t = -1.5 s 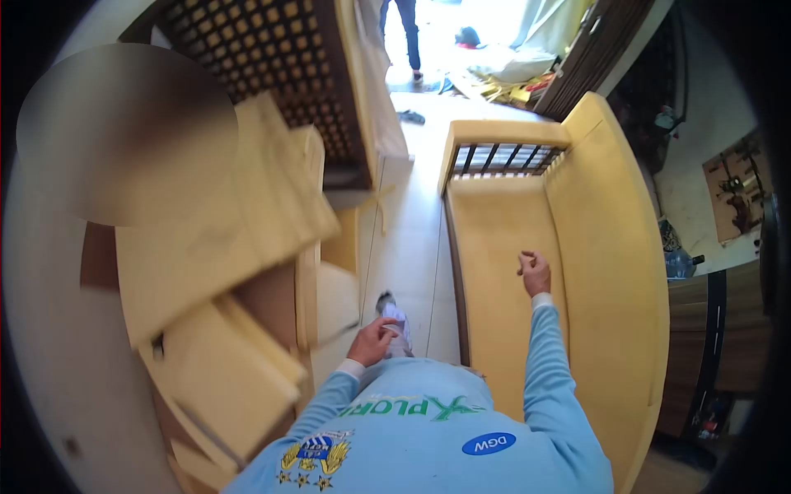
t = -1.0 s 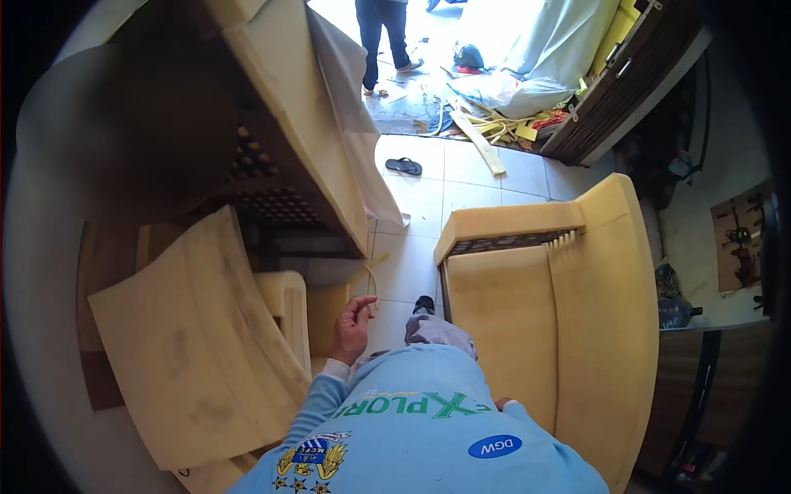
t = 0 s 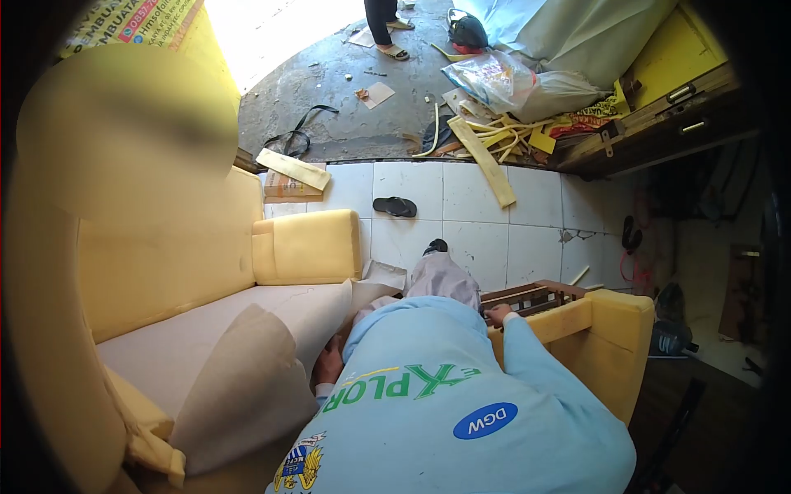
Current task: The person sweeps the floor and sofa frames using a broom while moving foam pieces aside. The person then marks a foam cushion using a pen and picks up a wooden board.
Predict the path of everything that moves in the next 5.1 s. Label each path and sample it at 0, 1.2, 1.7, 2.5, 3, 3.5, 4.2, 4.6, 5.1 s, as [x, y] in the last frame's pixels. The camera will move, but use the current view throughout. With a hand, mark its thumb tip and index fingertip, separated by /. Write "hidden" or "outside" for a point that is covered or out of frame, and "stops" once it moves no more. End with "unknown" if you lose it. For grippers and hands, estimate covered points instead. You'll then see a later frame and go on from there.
blue broom with black bristles: hidden [639, 352] [639, 352] [639, 352] [639, 352] [639, 352] [675, 384] [684, 398] [671, 449]
left hand: [339, 338]/[335, 333] [548, 93]/[547, 97] [673, 196]/[670, 196] [727, 261]/[725, 260] [717, 325]/[716, 325] [683, 373]/[682, 375] [679, 380]/[679, 380] [687, 395]/[687, 393] [682, 439]/[681, 438]
right hand: [483, 313]/[489, 316] [625, 243]/[625, 248] [712, 329]/[711, 338] [714, 352]/[715, 360] [708, 381]/[707, 386] [686, 372]/[684, 372] [688, 381]/[686, 381] [691, 388]/[689, 388] [673, 445]/[670, 445]

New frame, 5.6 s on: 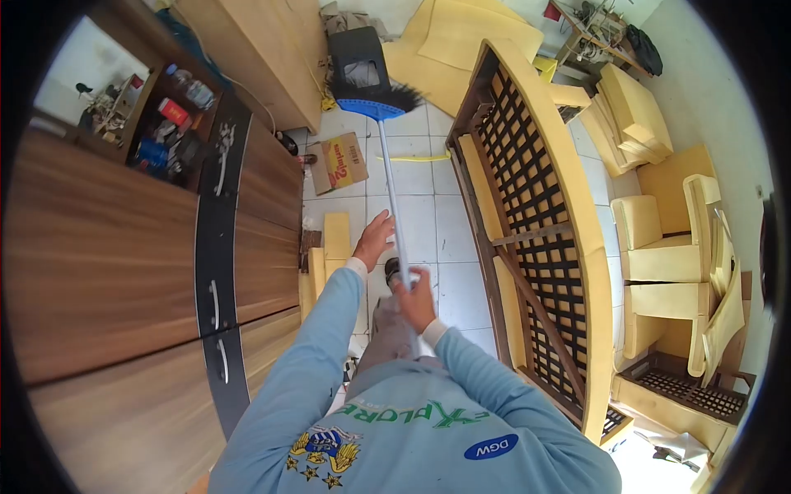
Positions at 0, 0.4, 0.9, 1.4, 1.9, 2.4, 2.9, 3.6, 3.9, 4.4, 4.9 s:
blue broom with black bristles: [389, 179] [447, 57] [455, 72] [392, 25] [469, 169] [422, 11] outside [546, 21] [557, 42] [548, 0] outside
large yellow foam sheets: [451, 43] [451, 43] [451, 43] [451, 43] [451, 43] [451, 43] [451, 43] [451, 43] [481, 49] [490, 13] outside
left hand: [391, 222]/[392, 218] [356, 201]/[344, 203] [374, 82]/[370, 89] [312, 66]/[311, 72] [342, 61]/[340, 66] [359, 22]/[361, 25] outside [496, 35]/[493, 38] [505, 64]/[505, 70] outside outside
right hand: [397, 282]/[412, 269] [458, 87]/[457, 92] [468, 91]/[470, 94] [395, 35]/[398, 40] [447, 175]/[450, 179] [427, 16]/[432, 23] outside [521, 6]/[525, 11] [521, 26]/[526, 30] outside outside

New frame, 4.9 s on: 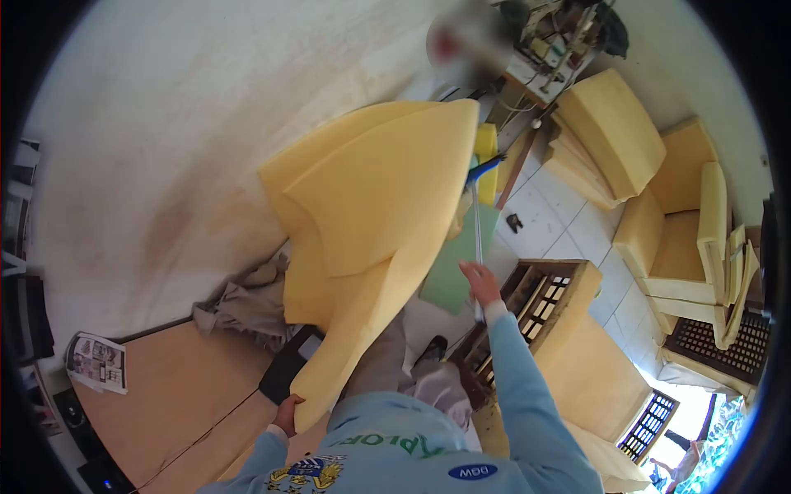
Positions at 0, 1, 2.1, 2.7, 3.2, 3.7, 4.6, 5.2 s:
blue broom with black bristles: [477, 228] [494, 347] [650, 467] hidden hidden hidden [702, 194] [693, 321]
large yellow foam sheets: [371, 222] [420, 256] [686, 378] hidden hidden hidden [650, 188] [620, 212]
left hand: [299, 401]/[307, 399] [365, 374]/[365, 364] unknown
right hand: [463, 270]/[474, 267] [453, 398]/[468, 364] outside outside unknown

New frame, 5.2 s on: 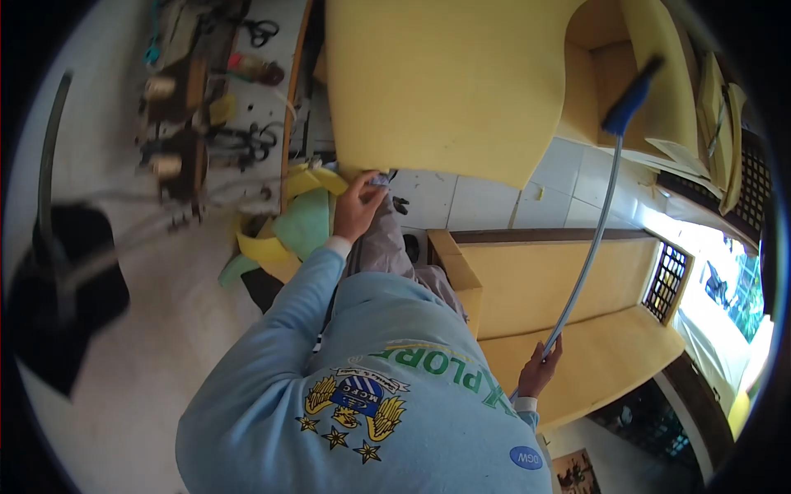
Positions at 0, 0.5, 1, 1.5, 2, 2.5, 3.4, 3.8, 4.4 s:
blue broom with black bristles: [606, 210] [452, 290] [558, 279] [499, 241] [512, 263] [585, 250] [690, 264] [609, 436] [502, 474]
left hand: [382, 193]/[375, 178] [331, 350]/[322, 345] [345, 352]/[334, 345] [323, 327]/[312, 314] [318, 271]/[318, 267] [422, 186]/[418, 176] [537, 209]/[524, 199] [584, 195]/[577, 185] [552, 256]/[548, 248]
right hand: [542, 347]/[559, 335] [492, 346]/[489, 327] [555, 326]/[559, 310] [509, 276]/[507, 266] [536, 322]/[534, 310] [582, 309]/[580, 296] [654, 327]/[653, 321] [589, 448]/[584, 450] outside

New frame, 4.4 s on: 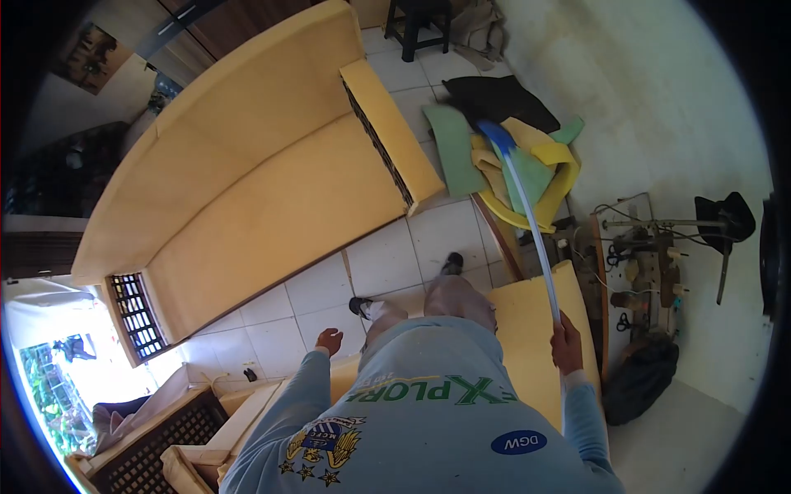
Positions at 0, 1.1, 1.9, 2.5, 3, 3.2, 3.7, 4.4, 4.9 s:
blue broom with black bristles: [526, 207] [460, 51] [472, 112] [467, 115] [483, 159] [514, 157] [499, 137] [534, 215] [465, 118]
left hand: [340, 334]/[336, 329] [337, 297]/[332, 294] [448, 279]/[435, 280] [462, 231]/[444, 233] [449, 241]/[437, 243] [447, 245]/[433, 250] [436, 254]/[425, 255] [392, 265]/[385, 261] [351, 299]/[346, 301]
right hand: [554, 325]/[553, 314] [513, 122]/[506, 114] [493, 131]/[488, 129] [500, 138]/[493, 138] [527, 181]/[518, 175] [563, 183]/[556, 177] [575, 171]/[564, 165] [580, 244]/[573, 239] [519, 190]/[518, 184]

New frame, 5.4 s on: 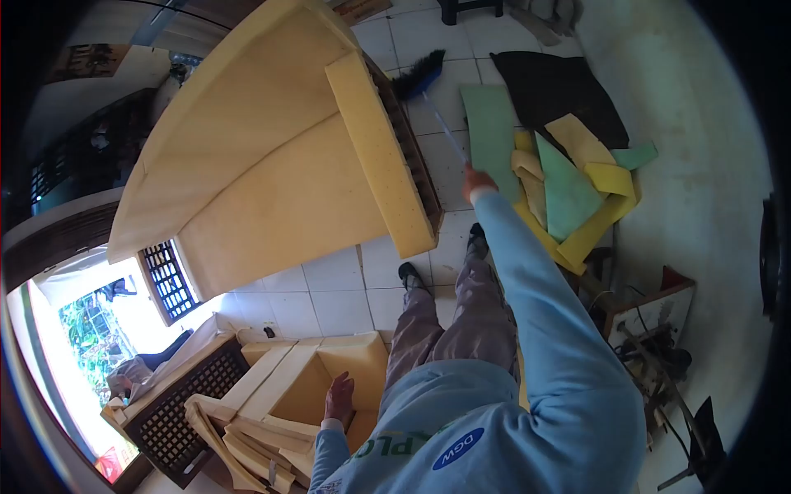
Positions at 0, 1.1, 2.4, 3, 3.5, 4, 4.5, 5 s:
blue broom with black bristles: [442, 123] [474, 370] [467, 447] [481, 399] [423, 446] [357, 405] [417, 436] [388, 411]
left hand: [352, 384]/[347, 375] [317, 370]/[317, 362] [319, 379]/[316, 369] [312, 402]/[308, 390] [332, 419]/[328, 410] [312, 416]/[310, 408] [303, 397]/[304, 387] [251, 290]/[253, 283]
right hand: [471, 181]/[467, 161] [464, 420]/[472, 408] outside [475, 455]/[484, 444] [466, 484]/[467, 475] [397, 429]/[400, 419] [426, 489]/[435, 477] [376, 446]/[374, 437]

